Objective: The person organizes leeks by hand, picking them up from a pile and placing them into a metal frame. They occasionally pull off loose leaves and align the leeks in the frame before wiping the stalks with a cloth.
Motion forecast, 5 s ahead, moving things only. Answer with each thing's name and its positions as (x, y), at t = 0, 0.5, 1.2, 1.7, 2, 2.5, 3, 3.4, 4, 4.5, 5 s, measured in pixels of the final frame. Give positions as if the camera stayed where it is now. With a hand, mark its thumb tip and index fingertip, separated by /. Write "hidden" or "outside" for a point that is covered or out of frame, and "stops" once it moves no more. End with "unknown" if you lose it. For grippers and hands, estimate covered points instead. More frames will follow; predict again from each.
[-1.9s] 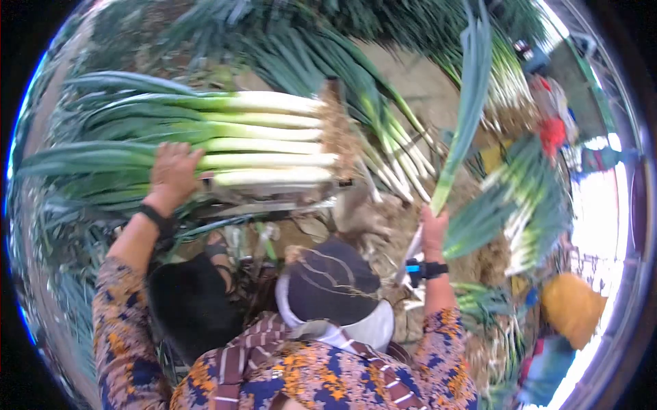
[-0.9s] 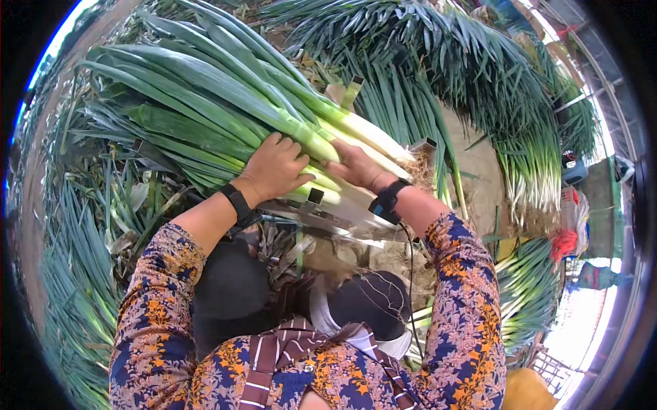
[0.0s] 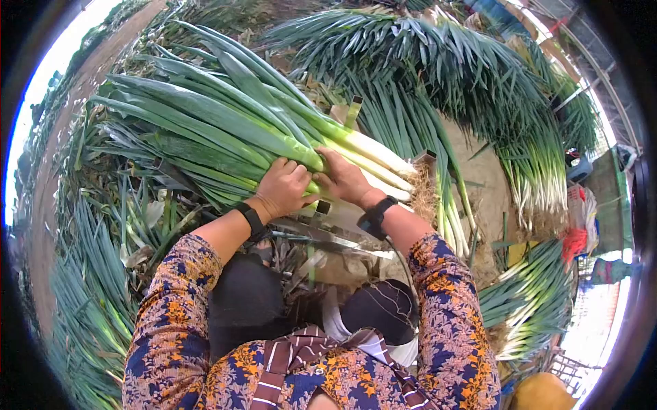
leek with long green leaves: hidden hidden hidden hidden hidden (466, 315) (443, 328) (446, 327) (497, 268) (458, 95) (309, 116)
left hand: (317, 197)/(308, 178) (314, 198)/(303, 182) (311, 195)/(311, 179) (314, 199)/(312, 157) (319, 197)/(308, 164) (321, 197)/(308, 166) (286, 181)/(293, 148) (287, 181)/(292, 148) (308, 190)/(300, 156) (324, 193)/(308, 161) (326, 200)/(308, 162)
right hand: (317, 179)/(320, 150) (321, 183)/(318, 155) (316, 177)/(315, 157) (357, 196)/(369, 199) (373, 198)/(376, 204) (464, 270)/(460, 268) (428, 328)/(431, 335) (436, 327)/(438, 330) (479, 269)/(481, 264) (435, 116)/(435, 112) (314, 139)/(318, 122)

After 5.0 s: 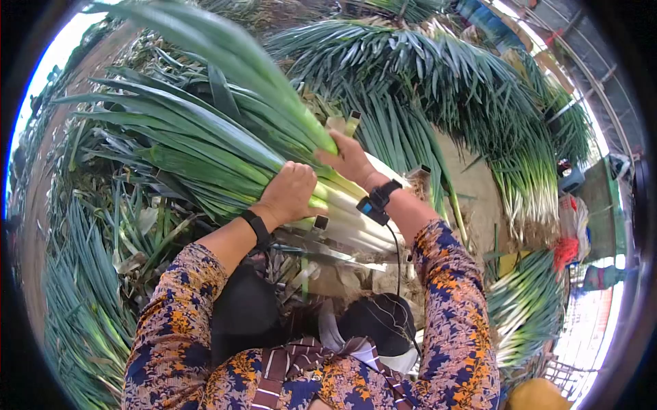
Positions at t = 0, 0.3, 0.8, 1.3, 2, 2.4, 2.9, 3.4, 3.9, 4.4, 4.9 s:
leek with long green leaves: (313, 131) (297, 152) (317, 165) (322, 165) (322, 165) (322, 165) hidden hidden hidden hidden hidden
thick leek with long leaves: hidden hidden hidden (454, 213) (438, 223) (475, 209) (354, 118) (329, 154) stops
left hand: (325, 214)/(308, 176) (325, 213)/(310, 176) (318, 187)/(316, 165) (313, 179)/(313, 159) (310, 180)/(312, 159) (316, 183)/(313, 160) (321, 181)/(312, 162) (320, 181)/(314, 166) (312, 170)/(300, 162) stops
right hand: (316, 154)/(320, 136) (314, 168)/(320, 162) (319, 182)/(323, 180) (458, 210)/(456, 209) (430, 237)/(434, 238) (478, 230)/(478, 229) (365, 146)/(371, 137) (349, 175)/(349, 161) (373, 204)/(376, 197) (373, 205)/(378, 201) (385, 210)/(394, 203)

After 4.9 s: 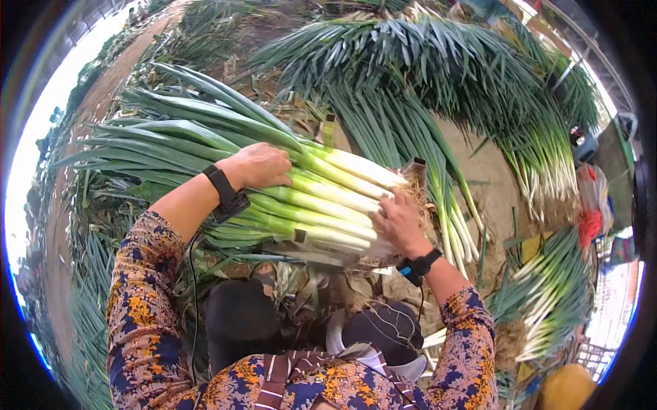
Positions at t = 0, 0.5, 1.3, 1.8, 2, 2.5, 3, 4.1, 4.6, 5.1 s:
leek with fanned leaves: hidden hidden hidden hidden hidden hidden hidden (404, 210) (473, 213) (400, 90)
left hand: (287, 183)/(278, 173) (292, 184)/(282, 175) (294, 165)/(285, 167) (294, 174)/(290, 163) (280, 179)/(281, 171) (293, 182)/(287, 179) (301, 181)/(289, 164) (293, 179)/(292, 160) (297, 180)/(293, 162) (302, 179)/(291, 165)
right hand: (374, 213)/(383, 204) (378, 221)/(386, 210) (382, 220)/(389, 201) (374, 223)/(389, 200) (375, 225)/(388, 202) (377, 216)/(388, 199) (369, 219)/(380, 203) (411, 231)/(418, 228) (478, 242)/(486, 240) (402, 121)/(420, 107)

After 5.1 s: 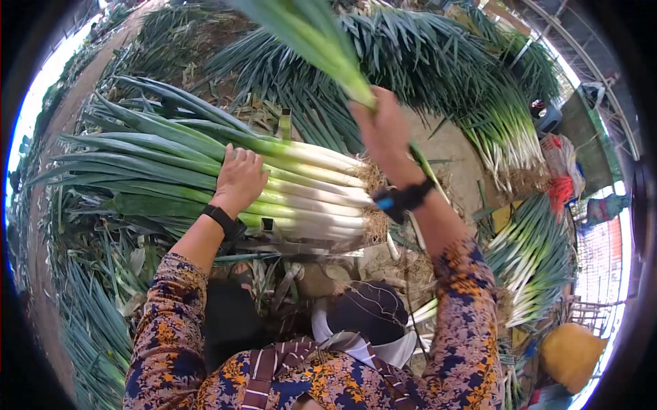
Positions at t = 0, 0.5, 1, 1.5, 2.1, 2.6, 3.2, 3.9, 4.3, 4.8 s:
leek with fanned leaves: (349, 77) (259, 141) (262, 147) (264, 152) (258, 153) (255, 156) (255, 156) hidden hidden hidden
leek with a splayed leaf: (406, 188) (406, 188) (406, 188) (406, 188) (406, 188) (406, 188) (405, 191) (387, 181) (392, 181) (414, 149)
left hand: (265, 172)/(254, 160) (269, 174)/(259, 162) (267, 173)/(254, 162) (268, 172)/(256, 162) (240, 142)/(239, 135) (245, 148)/(241, 138) (240, 147)/(239, 137) (237, 146)/(236, 136) (238, 146)/(238, 137) (228, 145)/(229, 134)
right hand: (352, 104)/(369, 90) (272, 154)/(278, 137) (279, 160)/(279, 145) (279, 161)/(278, 151) (281, 164)/(279, 157) (325, 187)/(334, 173) (419, 215)/(422, 215) (394, 222)/(400, 219) (397, 227)/(401, 223) (417, 200)/(423, 192)

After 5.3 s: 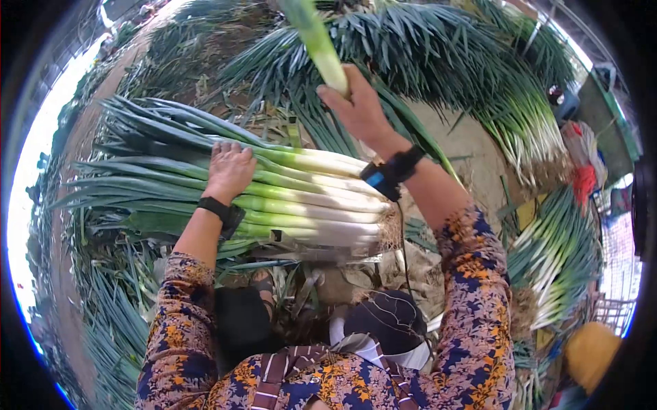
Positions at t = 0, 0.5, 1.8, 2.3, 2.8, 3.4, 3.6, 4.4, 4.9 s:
leek with a splayed leaf: (318, 46) (285, 152) (278, 102) (264, 142) (267, 148) (260, 144) (261, 147) (264, 141) (264, 141)
left hand: (252, 159)/(246, 154) (256, 161)/(247, 162) (256, 159)/(247, 151) (255, 162)/(245, 159) (258, 162)/(248, 156) (265, 128)/(247, 128) (251, 132)/(231, 139) (248, 113)/(235, 113) (204, 121)/(190, 126)
right hand: (321, 91)/(330, 76) (315, 171)/(315, 156) (290, 125)/(298, 108) (292, 160)/(282, 139) (288, 163)/(276, 143) (294, 165)/(278, 147) (293, 166)/(277, 148) stops

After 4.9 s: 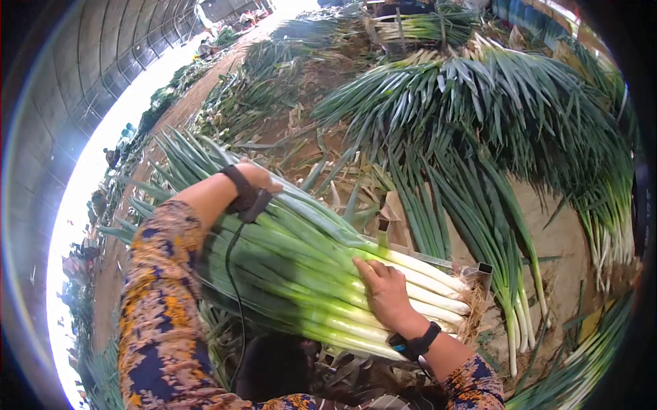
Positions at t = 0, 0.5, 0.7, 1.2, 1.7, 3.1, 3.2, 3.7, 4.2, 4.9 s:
left hand: (280, 190)/(265, 187) (247, 197)/(254, 193) (249, 194)/(251, 191) (253, 196)/(249, 197) (249, 194)/(247, 198) (246, 197)/(247, 201) (247, 196)/(248, 199) (255, 201)/(254, 203) (260, 191)/(258, 192) (332, 257)/(334, 240)
right hand: (370, 284)/(356, 260) (371, 283)/(358, 257) (372, 285)/(360, 258) (301, 207)/(303, 190) (282, 193)/(308, 189) (249, 180)/(253, 176) (251, 181)/(255, 178) (293, 217)/(305, 213) (322, 289)/(335, 236) (343, 288)/(369, 252)

